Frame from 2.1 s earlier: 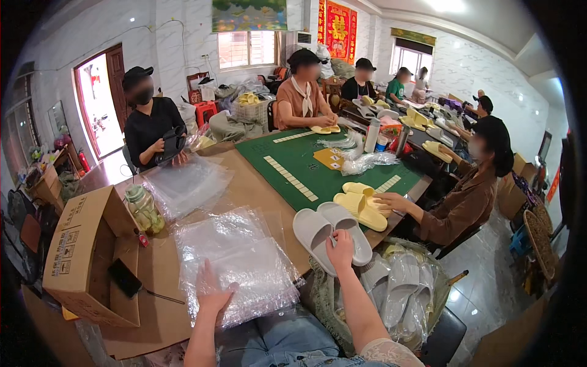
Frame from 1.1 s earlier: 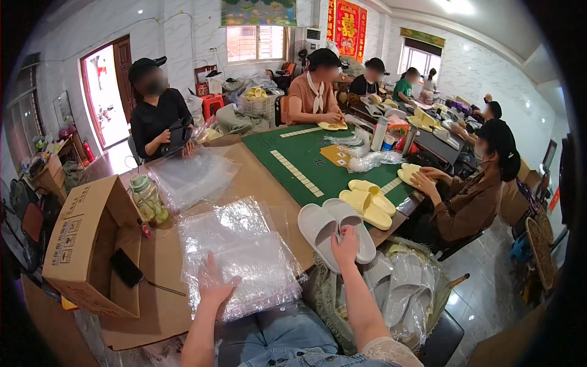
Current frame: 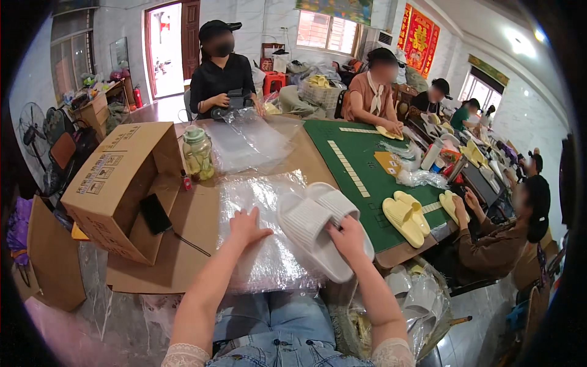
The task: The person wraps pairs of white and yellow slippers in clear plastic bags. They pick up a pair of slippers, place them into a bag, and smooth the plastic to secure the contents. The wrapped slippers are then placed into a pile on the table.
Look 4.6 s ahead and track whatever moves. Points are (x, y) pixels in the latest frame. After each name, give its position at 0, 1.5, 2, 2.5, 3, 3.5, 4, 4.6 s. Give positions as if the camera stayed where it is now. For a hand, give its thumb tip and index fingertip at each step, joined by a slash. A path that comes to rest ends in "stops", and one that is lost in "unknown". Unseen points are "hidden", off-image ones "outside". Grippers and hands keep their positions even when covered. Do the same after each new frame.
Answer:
pair of white slippers: (325, 229) (311, 298) (308, 286) (317, 271) (313, 272) (311, 274) (306, 272) (277, 237)
clear plastic bag: (266, 239) (271, 255) (270, 241) (270, 232) (265, 227) (270, 228) (272, 232) (269, 236)
left hand: (271, 233)/(254, 209) (274, 249)/(279, 237) (276, 225)/(267, 213) (276, 233)/(270, 210) (300, 249)/(297, 232) (302, 253)/(295, 244) (307, 247)/(305, 246) (302, 252)/(304, 246)
right hand: (326, 226)/(330, 220) (319, 297)/(316, 289) (312, 278)/(318, 275) (312, 266)/(325, 269) (308, 271)/(321, 274) (304, 275)/(318, 277) (304, 269)/(315, 273) (278, 242)/(282, 240)

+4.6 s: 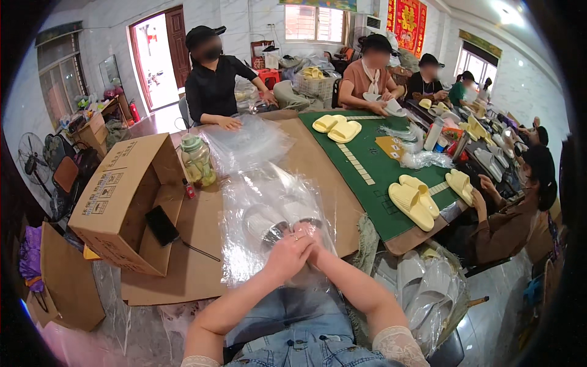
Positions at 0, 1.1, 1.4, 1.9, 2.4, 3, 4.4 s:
pair of white slippers: (286, 234) (303, 231) (306, 238) (417, 227) (433, 291) (438, 275) (407, 278)
pair of yellow slippers: (415, 201) (415, 201) (415, 201) (415, 201) (415, 201) (415, 201) (400, 217)
clear plastic bag: (277, 234) (289, 240) (292, 248) (406, 227) (433, 292) (434, 283) (413, 281)
left hand: (311, 247)/(312, 242) (287, 283)/(296, 270) (268, 265)/(268, 249) (276, 248)/(268, 223) (269, 230)/(258, 209) (271, 230)/(261, 210) (282, 262)/(281, 249)
right hand: (288, 239)/(291, 237) (305, 224)/(314, 235) (307, 229)/(318, 238) (405, 233)/(410, 242) (435, 302)/(441, 309) (392, 267)/(399, 263) (407, 212)/(411, 214)

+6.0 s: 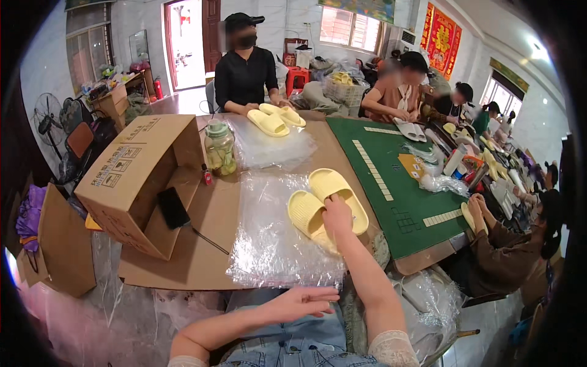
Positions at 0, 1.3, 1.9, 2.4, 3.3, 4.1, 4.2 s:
pair of yellow slippers: (327, 209) (347, 283) (331, 282) (328, 280) (325, 278) (315, 261) (315, 259)
clear plastic bag: (284, 234) (283, 230) (286, 231) (286, 231) (290, 238) (296, 235) (296, 235)
left hand: (316, 289)/(326, 284) (288, 262)/(291, 249) (293, 255)/(300, 247) (287, 237)/(282, 212) (305, 265)/(305, 253) (314, 278)/(318, 273) (313, 279)/(317, 274)
right hand: (325, 209)/(327, 206) (358, 282)/(356, 267) (335, 281)/(340, 276) (328, 281)/(333, 277) (324, 278)/(330, 274) (310, 265)/(314, 262) (310, 262)/(314, 259)

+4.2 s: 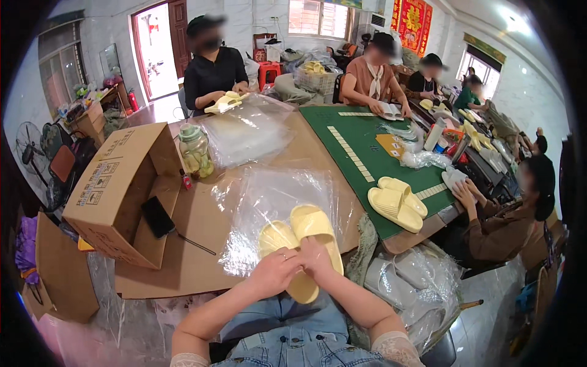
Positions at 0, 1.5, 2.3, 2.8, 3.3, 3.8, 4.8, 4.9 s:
pair of yellow slippers: (302, 250) (297, 252) (290, 255) (300, 245) (302, 243) (292, 237) (287, 228) (290, 225)
clear plastic bag: (280, 228) (281, 226) (273, 230) (286, 231) (292, 233) (283, 234) stops
left hand: (300, 269)/(304, 264) (287, 281)/(295, 260) (297, 261)/(301, 244) (291, 261)/(300, 243) (263, 235)/(258, 223) (244, 265)/(232, 240) (251, 260)/(244, 236) (253, 262)/(243, 239)
right hand: (297, 252)/(301, 249) (296, 252)/(303, 251) (287, 262)/(287, 253) (303, 238)/(310, 240) (306, 235)/(312, 237) (293, 226)/(301, 231) (292, 219)/(297, 222) (295, 216)/(302, 221)

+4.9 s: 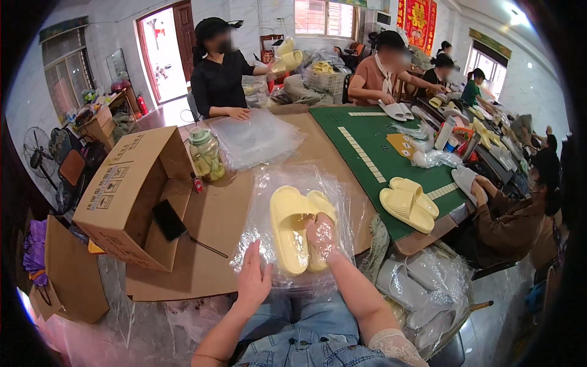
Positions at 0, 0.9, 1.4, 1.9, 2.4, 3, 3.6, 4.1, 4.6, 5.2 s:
pair of yellow slippers: (303, 228) (300, 225) (302, 225) (307, 221) (426, 265) (437, 298) (433, 315) (420, 284) (408, 296) (424, 284)
clear plastic bag: (296, 233) (293, 241) (299, 245) (303, 237) (425, 269) (430, 302) (428, 317) (419, 292) (410, 301) (422, 290)
left hand: (265, 265)/(256, 241) (278, 290)/(276, 269) (276, 241)/(267, 224) (278, 245)/(266, 224) (275, 243)/(265, 223) (271, 244)/(261, 224) stops
right hand: (308, 218)/(314, 223) (298, 224)/(307, 212) (318, 246)/(322, 245) (303, 217)/(312, 219) (428, 267)/(432, 264) (428, 311)/(433, 307) (426, 330)/(428, 325) (412, 297)/(413, 293) (397, 301)/(398, 298) (416, 294)/(415, 285)

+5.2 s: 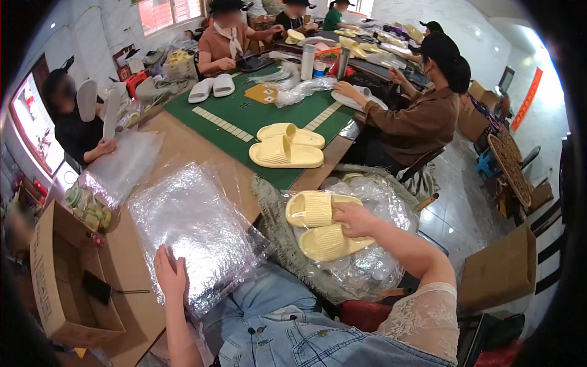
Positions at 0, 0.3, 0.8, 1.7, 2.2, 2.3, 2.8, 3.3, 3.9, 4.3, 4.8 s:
pair of yellow slippers: (328, 225) (345, 236) (333, 217) (303, 237) stops
pair of yellow slippers: (286, 146) (286, 146) (286, 146) (283, 149) (197, 177) (179, 185) (215, 184) (251, 190) (192, 214) (203, 203) (234, 237)
clear plastic bag: (335, 229) (348, 238) (340, 223) (324, 229) stops
clear plastic bag: (194, 234) (194, 234) (194, 234) (194, 234) (194, 234) (194, 234) (189, 233) (182, 229) (175, 246) (175, 246) (174, 240)
left hand: (180, 261)/(162, 246) (181, 260)/(163, 246) (180, 262)/(162, 248) (178, 252)/(162, 247) (174, 249)/(162, 242) (174, 250)/(164, 242) (212, 263)/(203, 254) (151, 244)/(154, 237) (205, 271)/(212, 261) (207, 286)/(188, 262) (195, 252)/(191, 247)
right hand: (343, 227)/(336, 220) (360, 231)/(350, 227) (346, 215)/(341, 211) (289, 148)/(293, 142) (208, 170)/(210, 164) (188, 179)/(190, 172) (227, 176)/(230, 172) (264, 186)/(259, 176) (191, 212)/(193, 206) (220, 194)/(220, 190) (249, 227)/(241, 212)

